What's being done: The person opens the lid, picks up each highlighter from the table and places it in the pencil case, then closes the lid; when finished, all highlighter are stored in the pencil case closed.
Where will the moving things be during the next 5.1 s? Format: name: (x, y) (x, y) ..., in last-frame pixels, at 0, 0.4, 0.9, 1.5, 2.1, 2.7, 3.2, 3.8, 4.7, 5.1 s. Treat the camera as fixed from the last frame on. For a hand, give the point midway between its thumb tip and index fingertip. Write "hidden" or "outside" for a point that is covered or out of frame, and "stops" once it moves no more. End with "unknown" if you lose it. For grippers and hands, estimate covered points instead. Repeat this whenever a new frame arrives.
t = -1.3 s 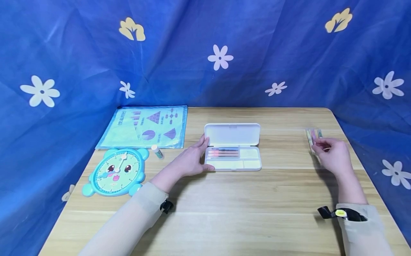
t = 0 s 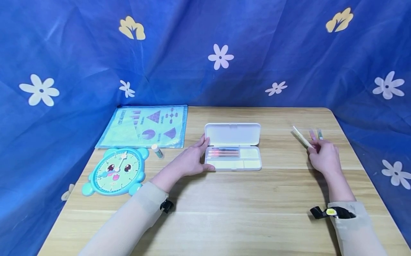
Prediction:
yellow highlighter: (304, 139) (299, 133) (271, 139) (229, 158) (225, 165) stops
right hand: (302, 145) (295, 139) (264, 141) (227, 159) (221, 165) (228, 160) (253, 149) (290, 143) (308, 150) (305, 147)

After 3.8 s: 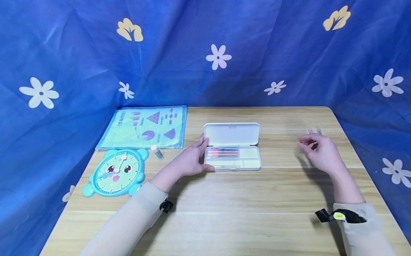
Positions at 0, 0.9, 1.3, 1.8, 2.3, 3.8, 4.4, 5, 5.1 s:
pink-purple highlighter: (311, 132) (315, 142) (308, 139) (302, 136) (285, 136) (227, 156) (222, 163) stops
right hand: (289, 142) (307, 149) (305, 146) (298, 141) (281, 141) (223, 158) (218, 164) (224, 159) (228, 156)

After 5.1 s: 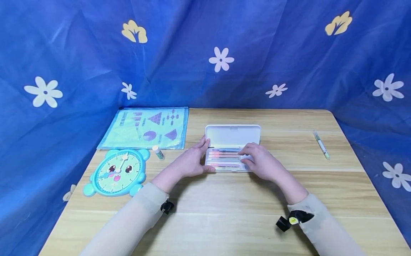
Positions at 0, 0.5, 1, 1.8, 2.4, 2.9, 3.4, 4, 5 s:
green and white highlighter: (321, 146) (321, 146) (321, 146) (321, 144) (316, 136) (303, 128) (272, 131) (234, 149) (224, 162)
right hand: (229, 158) (263, 142) (307, 136) (315, 151) (311, 141) (298, 134) (269, 136) (233, 152) (220, 164)

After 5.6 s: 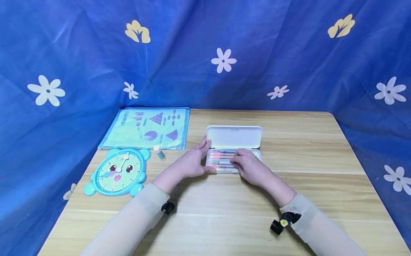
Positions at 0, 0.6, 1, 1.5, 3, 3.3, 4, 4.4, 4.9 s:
white plastic pencil case: (234, 149) (234, 149) (234, 149) (234, 149) (235, 150) (235, 152) (235, 156) stops
left hand: (202, 155) (203, 155) (201, 151) (199, 139) (199, 134) (199, 137) (200, 145) (202, 150) (203, 157)
right hand: (221, 165) (224, 160) (247, 134) (252, 132) (250, 135) (251, 136) (253, 142) (248, 150) (247, 157)

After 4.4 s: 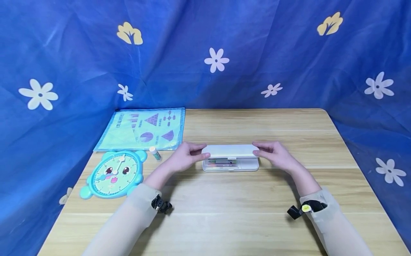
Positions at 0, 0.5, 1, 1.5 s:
left hand: (198, 150) (199, 156) stops

